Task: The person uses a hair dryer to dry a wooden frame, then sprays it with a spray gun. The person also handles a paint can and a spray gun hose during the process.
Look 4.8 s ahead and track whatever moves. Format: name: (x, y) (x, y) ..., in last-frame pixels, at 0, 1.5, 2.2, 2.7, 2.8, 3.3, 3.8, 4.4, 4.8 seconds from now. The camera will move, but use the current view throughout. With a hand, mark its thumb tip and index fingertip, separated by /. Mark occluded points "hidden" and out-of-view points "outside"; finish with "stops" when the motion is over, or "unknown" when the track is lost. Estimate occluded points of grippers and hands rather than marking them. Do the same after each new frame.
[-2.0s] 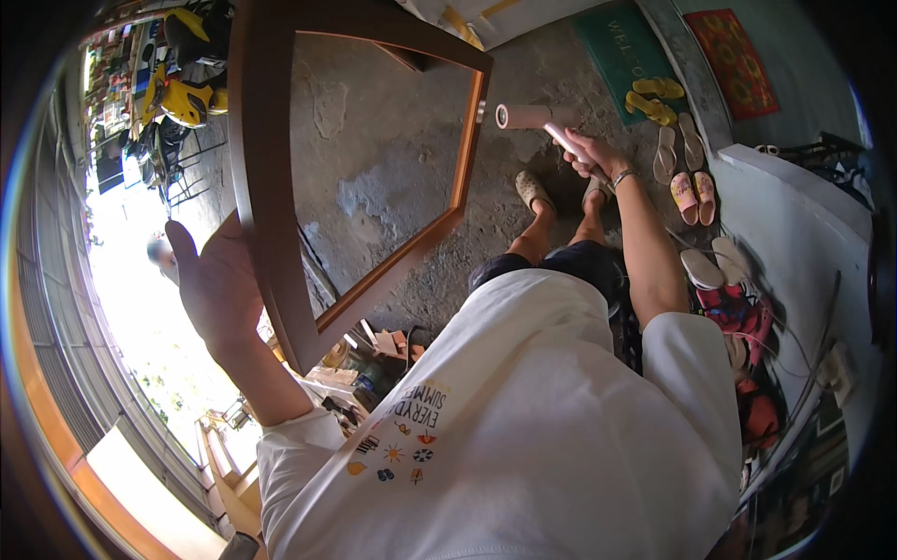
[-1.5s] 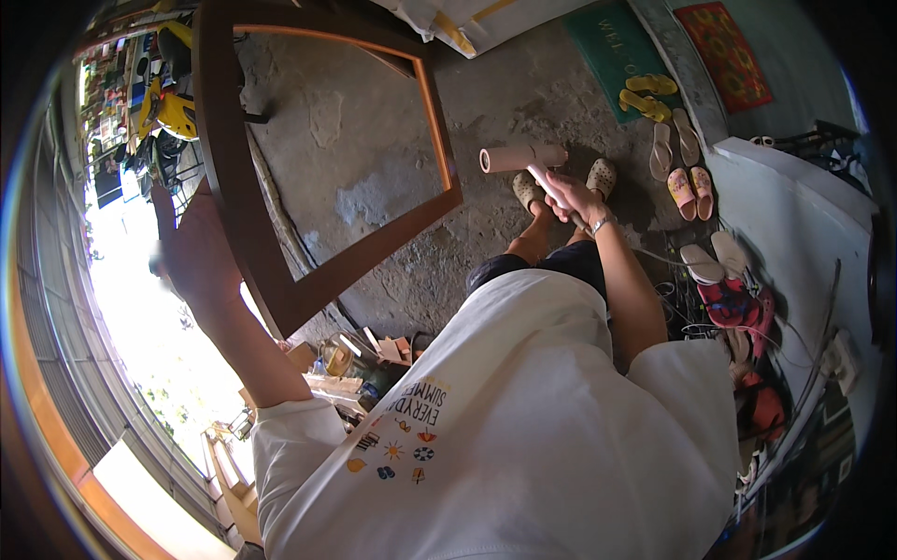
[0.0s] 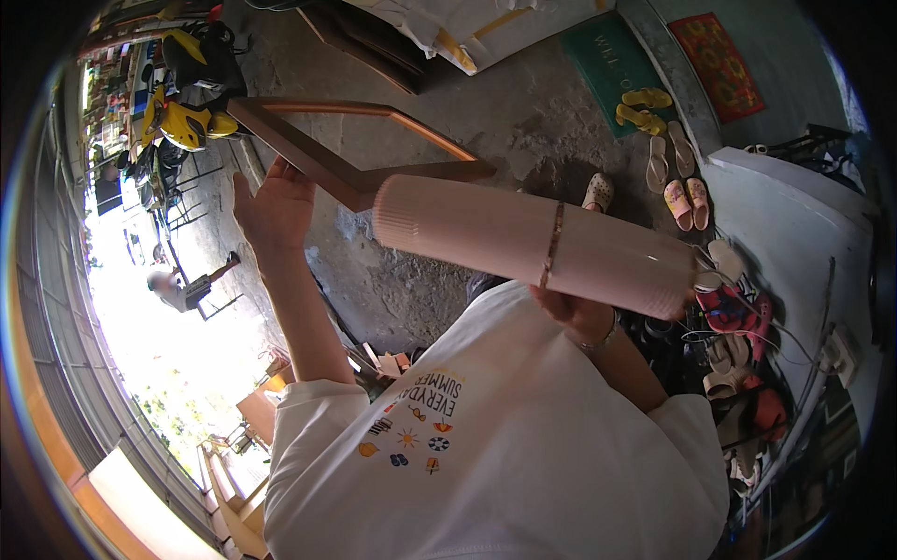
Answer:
brown wooden picture frame: (362, 147) (426, 168) (415, 167) (416, 160) (420, 163) (411, 149) (425, 169) (497, 118) (540, 87)
pink hair dryer: (540, 245) (540, 13) (549, 148) (570, 86) (532, 87) (499, 169) (600, 24) (766, 463) (739, 437)
left hand: (235, 177)/(289, 147) (261, 186)/(342, 178) (263, 184)/(347, 172) (301, 161)/(363, 160) (309, 161)/(366, 161) (334, 158)/(389, 160) (332, 156)/(382, 149) (433, 64)/(454, 91) (481, 10)/(494, 48)
right hand: (528, 282)/(554, 238) (544, 77)/(555, 47) (560, 189)/(574, 176) (561, 181)/(586, 137) (547, 196)/(569, 149) (547, 249)/(562, 198) (617, 104)/(619, 98) (761, 439)/(750, 442) (725, 447)/(724, 447)

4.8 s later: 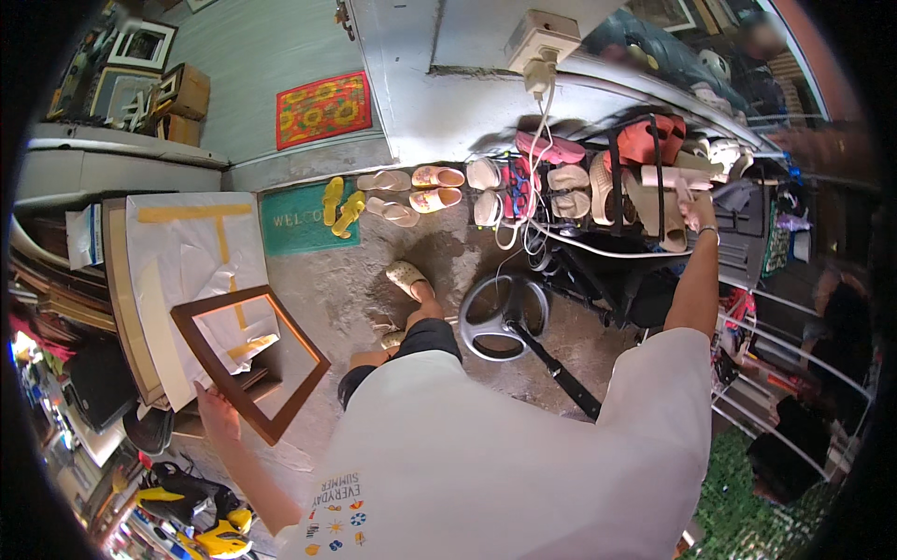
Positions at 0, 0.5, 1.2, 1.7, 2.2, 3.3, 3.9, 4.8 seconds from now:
brown wooden picture frame: (252, 358) (221, 355) (258, 486) (284, 545) outside outside outside outside
pink hair dryer: (676, 179) (654, 174) hidden hidden hidden hidden hidden hidden
left hand: (194, 379)/(219, 382) (165, 405)/(189, 382) (263, 556)/(266, 533) (345, 559)/(330, 538) outside outside outside outside
right hand: (682, 202)/(683, 202) (668, 145)/(678, 147) (244, 356)/(254, 383) (201, 529)/(226, 517) outside outside outside outside

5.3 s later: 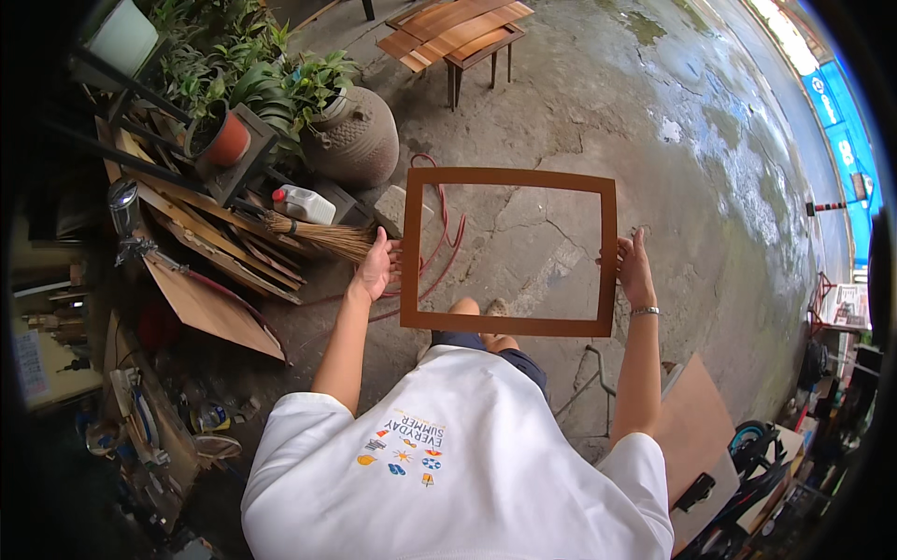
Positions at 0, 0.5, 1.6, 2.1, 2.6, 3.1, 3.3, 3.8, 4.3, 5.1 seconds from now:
brown wooden picture frame: (509, 252) (506, 83) (439, 42) stops
metal spray gun: (129, 227) (129, 227) (129, 227) (129, 227) (129, 227) (129, 227) (136, 221) (119, 237) (355, 90) (689, 189)
round metal spray gun lid: (122, 192) (122, 192) (122, 192) (122, 192) (122, 192) (122, 192) (130, 176) (97, 173) outside (728, 154)
red air hose: (437, 245) (437, 245) (437, 245) (437, 245) (437, 245) (437, 245) (374, 302) (294, 353) (363, 290) (567, 237)
left hand: (379, 230)/(409, 248) (411, 97)/(432, 114) (427, 62)/(434, 77) (485, 136)/(493, 143) (492, 265)/(506, 268) (510, 341)/(521, 331) (465, 360)/(477, 350) (277, 340)/(272, 345) (455, 258)/(428, 237) (677, 163)/(700, 138)
right hand: (642, 234)/(610, 244) (579, 46)/(570, 64) (515, 12)/(515, 21) (509, 19)/(512, 22) (460, 95)/(458, 99) (181, 250)/(177, 242) (161, 252)/(163, 249) (147, 258)/(149, 249) (380, 180)/(395, 173) (647, 240)/(656, 224)

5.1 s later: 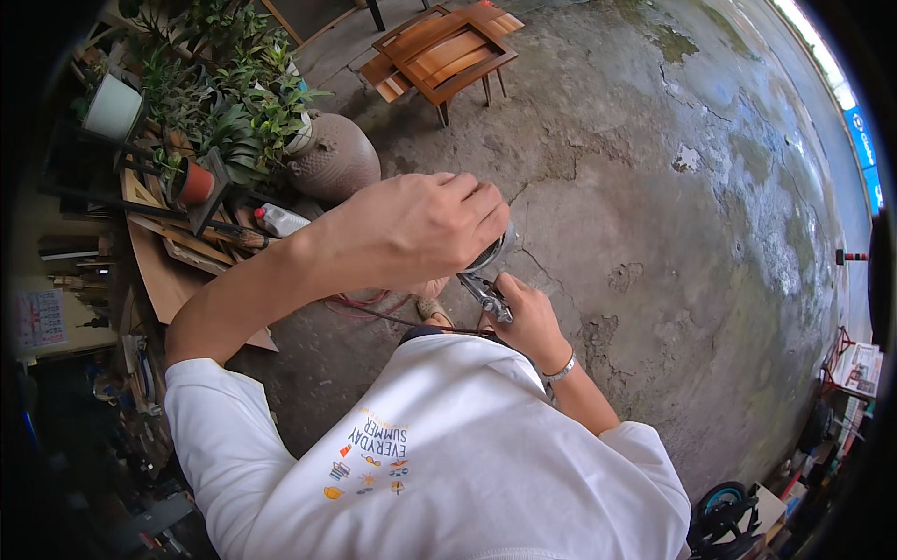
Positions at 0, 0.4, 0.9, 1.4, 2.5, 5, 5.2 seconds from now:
metal spray gun: (484, 273) (478, 265) (468, 261) (502, 260) (312, 343) hidden hidden
round metal spray gun lid: (491, 241) (485, 224) (471, 219) (473, 196) (203, 434) (110, 269) (105, 247)
red air hose: (371, 305) (372, 291) (367, 292) (431, 313) (312, 374) hidden (90, 198)
left hand: (442, 248)/(491, 208) (439, 235)/(488, 200) (416, 241)/(466, 201) (425, 237)/(483, 151) (236, 429)/(211, 391) (115, 274)/(119, 267) (109, 252)/(113, 246)
right hand: (491, 310)/(502, 295) (483, 309)/(492, 291) (480, 308)/(486, 288) (500, 308)/(500, 287) (359, 357)/(362, 354) unknown

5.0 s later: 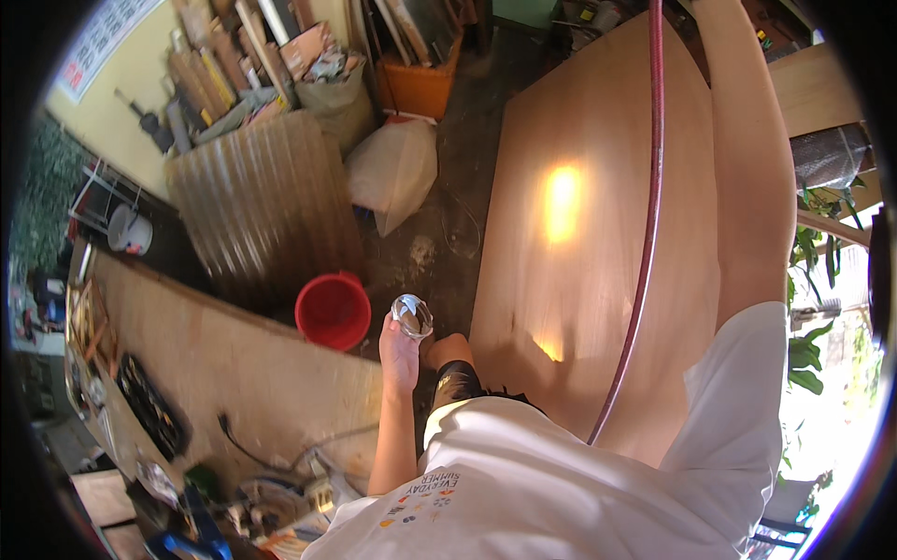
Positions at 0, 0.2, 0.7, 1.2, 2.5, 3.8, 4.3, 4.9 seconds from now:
metal spray gun: hidden hidden outside (598, 40) (597, 43) (593, 55) stops
round metal spray gun lid: (411, 316) (419, 192) (455, 34) (526, 23) (587, 36) stops
red air hose: hidden (634, 129) (591, 42) hidden hidden hidden hidden hidden
clear plastic cup with brown stain: hidden hidden hidden hidden (584, 2) (584, 2) (584, 2) outside
left hand: (392, 320)/(407, 300) (401, 200)/(416, 192) (436, 38)/(451, 41) (514, 20)/(526, 32) (550, 7)/(548, 7) (578, 20)/(578, 14) (579, 13)/(576, 2) outside

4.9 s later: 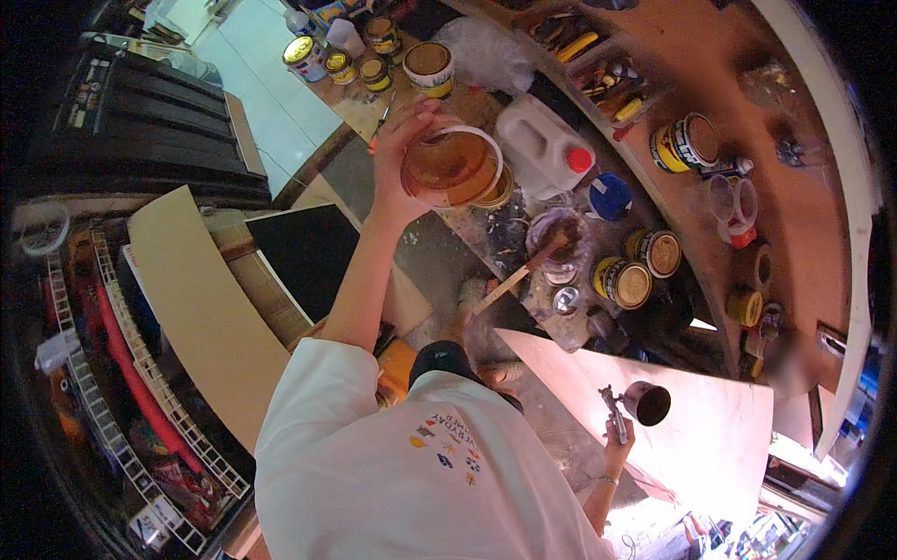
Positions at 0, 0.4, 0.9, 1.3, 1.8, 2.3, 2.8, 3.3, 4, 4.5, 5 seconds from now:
metal spray gun: (631, 407) (625, 415) (626, 472) (634, 491) (630, 504) (612, 520) (633, 473) (635, 438) (631, 450) (626, 465) (616, 487)
round metal spray gun lid: (565, 300) (565, 300) (565, 300) (565, 300) (565, 300) (565, 300) (565, 300) (565, 300) (565, 300) (564, 312) (563, 326)
red air hose: hidden (647, 497) (658, 533) (648, 540) (639, 542) hidden hidden hidden hidden hidden (655, 516)
clear plastic cup with brown stain: (448, 165) (590, 396) (683, 549) outside outside outside (663, 514) (482, 297) (420, 141) (439, 132) hidden
left hand: (466, 173)/(429, 116) (579, 329)/(578, 309) (674, 502)/(710, 524) (691, 538)/(706, 559) outside outside (640, 482)/(681, 484) (510, 287)/(488, 262) (415, 163)/(392, 150) (547, 307)/(568, 290) (557, 337)/(568, 302)
right hand: (610, 423)/(613, 419) (606, 435)/(609, 431) (607, 497)/(624, 493) (612, 511)/(625, 508) (610, 518)/(622, 515) (603, 518)/(614, 515) (604, 490)/(611, 484) (610, 451)/(613, 443) (604, 458)/(610, 453) (601, 468)/(606, 462) (598, 496)/(613, 491)

